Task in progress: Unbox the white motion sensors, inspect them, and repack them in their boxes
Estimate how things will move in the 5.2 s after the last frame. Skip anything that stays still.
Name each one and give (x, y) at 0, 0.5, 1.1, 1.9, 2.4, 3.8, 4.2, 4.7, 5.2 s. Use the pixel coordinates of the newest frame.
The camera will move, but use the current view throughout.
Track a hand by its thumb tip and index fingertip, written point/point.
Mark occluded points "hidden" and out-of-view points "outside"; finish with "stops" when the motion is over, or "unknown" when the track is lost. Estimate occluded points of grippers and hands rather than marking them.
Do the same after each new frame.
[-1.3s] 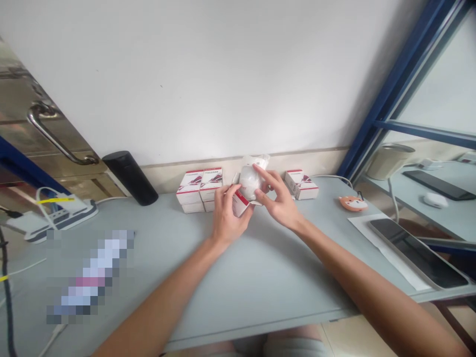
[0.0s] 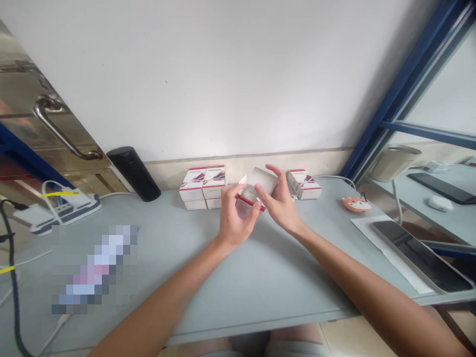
red and white sensor box: (251, 203) (251, 211) (244, 206) (261, 203) stops
small white mounting hardware packet: (291, 198) (291, 198) (291, 198) (281, 195) hidden (252, 198) (257, 196) (256, 194) (255, 192)
left hand: (260, 204)/(247, 188) (252, 202)/(240, 194) (239, 192)/(237, 191) (260, 209)/(248, 181) (252, 202)/(255, 194) (252, 203)/(255, 193) (253, 204)/(258, 194) (260, 207)/(272, 189) (253, 208)/(267, 194)
right hand: (259, 185)/(264, 167) (259, 189)/(251, 183) (248, 209)/(246, 181) (277, 172)/(271, 190) (279, 187)/(278, 187) (288, 183)/(282, 182) (296, 197)/(290, 195) (290, 179)/(286, 181) (270, 185)/(265, 190)

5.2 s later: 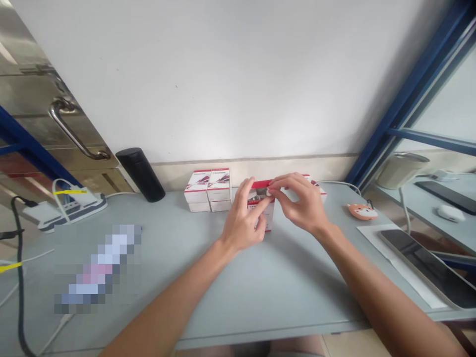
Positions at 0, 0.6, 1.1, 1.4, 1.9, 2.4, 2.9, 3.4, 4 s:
red and white sensor box: (263, 208) (262, 208) (260, 208) (258, 209) (259, 209) (259, 212) (260, 212) (260, 213) (219, 178)
left hand: (258, 212)/(273, 198) (251, 207)/(258, 186) (251, 202)/(253, 180) (250, 200)/(248, 176) (254, 203)/(256, 193) (255, 205)/(254, 192) (254, 200)/(256, 194) (257, 200)/(259, 195) (189, 174)/(191, 174)
right hand: (276, 189)/(271, 194) (276, 192)/(269, 196) (268, 192)/(265, 179) (271, 187)/(267, 181) (266, 194)/(271, 181) (268, 194)/(266, 193) (265, 198)/(262, 194) (261, 203)/(260, 199) (228, 204)/(228, 178)

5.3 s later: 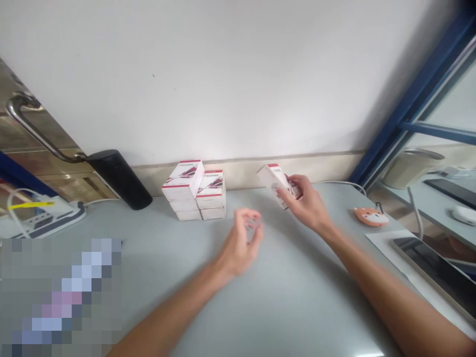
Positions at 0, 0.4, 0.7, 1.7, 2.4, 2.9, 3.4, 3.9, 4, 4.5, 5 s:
red and white sensor box: (278, 184) (245, 204) (250, 213) (242, 216) (238, 215) (247, 226) (252, 219) (252, 221) (248, 222) (246, 219) (244, 215)
white motion sensor with antenna: hidden hidden hidden hidden (245, 218) (267, 205) (285, 195) (298, 195) (287, 201) (249, 217) (263, 212)
clear plastic bag: hidden hidden hidden hidden hidden hidden (286, 193) (296, 196) (285, 202) (252, 212) (267, 207)
left hand: (259, 227)/(254, 216) (260, 220)/(237, 190) (260, 227)/(251, 203) (246, 232)/(251, 215) (238, 227)/(232, 233) (247, 232)/(264, 224) (244, 227)/(251, 212) (234, 215)/(237, 205) (240, 221)/(240, 205) (238, 215)/(251, 220) (247, 221)/(257, 215)
right hand: (280, 191)/(288, 180) (267, 215)/(262, 186) (263, 214)/(257, 200) (289, 196)/(277, 204) (270, 213)/(258, 213) (258, 214)/(258, 212) (295, 183)/(289, 189) (304, 185)/(302, 187) (294, 189)/(292, 193) (272, 195)/(274, 194) (291, 190)/(293, 187)

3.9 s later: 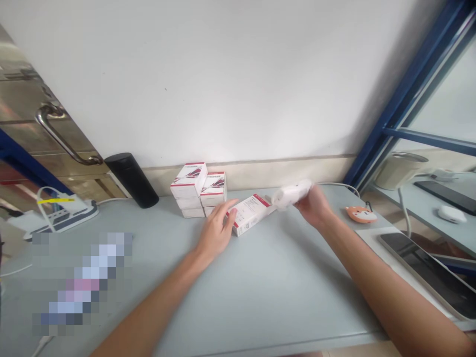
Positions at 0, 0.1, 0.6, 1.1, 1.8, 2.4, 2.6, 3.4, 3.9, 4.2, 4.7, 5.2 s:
red and white sensor box: (249, 213) (246, 213) (244, 209) (242, 205) stops
white motion sensor with antenna: (292, 194) (282, 199) (247, 211) (259, 207) (246, 219) (254, 231) (247, 231) (242, 228) (250, 237) (247, 234) (242, 228) (239, 221)
clear plastic bag: (291, 195) (281, 200) (251, 208) (263, 202) (252, 208) (290, 189) (285, 194) stops
left hand: (235, 210)/(237, 202) (240, 216)/(240, 202) (238, 210)/(249, 215) (245, 214)/(255, 210) (241, 214)/(251, 206) (252, 227)/(261, 216) (242, 213)/(260, 217) (236, 217)/(252, 212) (246, 223)/(258, 222) (240, 225)/(254, 220) (235, 218)/(247, 214) (234, 209)/(247, 204)
right hand: (298, 184)/(296, 186) (288, 188)/(287, 192) (267, 192)/(270, 191) (283, 187)/(285, 185) (262, 200)/(263, 205) (303, 176)/(309, 174) (299, 195)/(301, 190) (258, 205)/(264, 219) (299, 176)/(302, 186) (302, 173)/(307, 188) (276, 186)/(275, 199) (253, 204)/(248, 213)

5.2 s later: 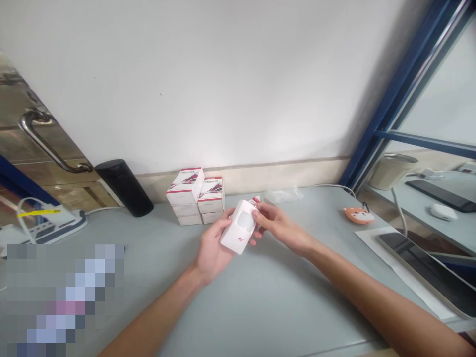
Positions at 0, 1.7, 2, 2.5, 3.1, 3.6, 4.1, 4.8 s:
white motion sensor with antenna: (240, 227) (305, 201) (309, 203) (289, 213) (256, 236) (254, 226) (236, 205) (238, 207)
clear plastic bag: (283, 195) (283, 195) (283, 195) (221, 203) (216, 204) (225, 199) (222, 189) (233, 200)
left hand: (234, 216)/(247, 210) (240, 228)/(247, 222) (239, 222)/(237, 208) (235, 210)/(237, 212) (231, 206)/(244, 209) (250, 219)/(255, 211) (238, 216)/(235, 201) (239, 228)/(237, 210)
right hand: (253, 210)/(249, 219) (299, 184)/(295, 191) (301, 182)/(296, 189) (283, 187)/(269, 187) (247, 228)/(260, 215) (251, 221)/(253, 206) (243, 209)/(239, 198) (242, 225)/(240, 215)

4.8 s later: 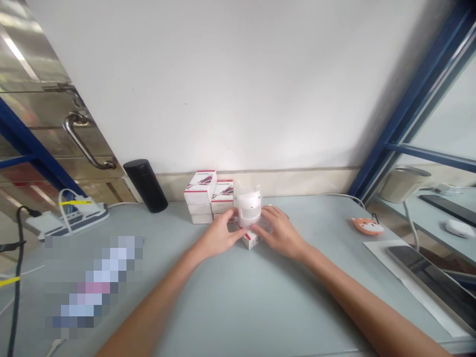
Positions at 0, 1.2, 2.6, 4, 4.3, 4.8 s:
white motion sensor with antenna: (249, 208) (242, 210) (258, 221) (256, 208) (257, 204) (252, 203)
clear plastic bag: (248, 200) (237, 206) (257, 223) (256, 208) (257, 204) (253, 203)
left hand: (250, 228)/(248, 212) (250, 211)/(249, 202) (246, 209)/(251, 221) (239, 203)/(247, 219) (239, 204)/(246, 219) (236, 202)/(243, 213)
right hand: (253, 226)/(250, 216) (257, 219)/(261, 211) (276, 205)/(273, 212) (275, 203)/(275, 193) (281, 198)/(278, 199) (275, 201)/(276, 209)

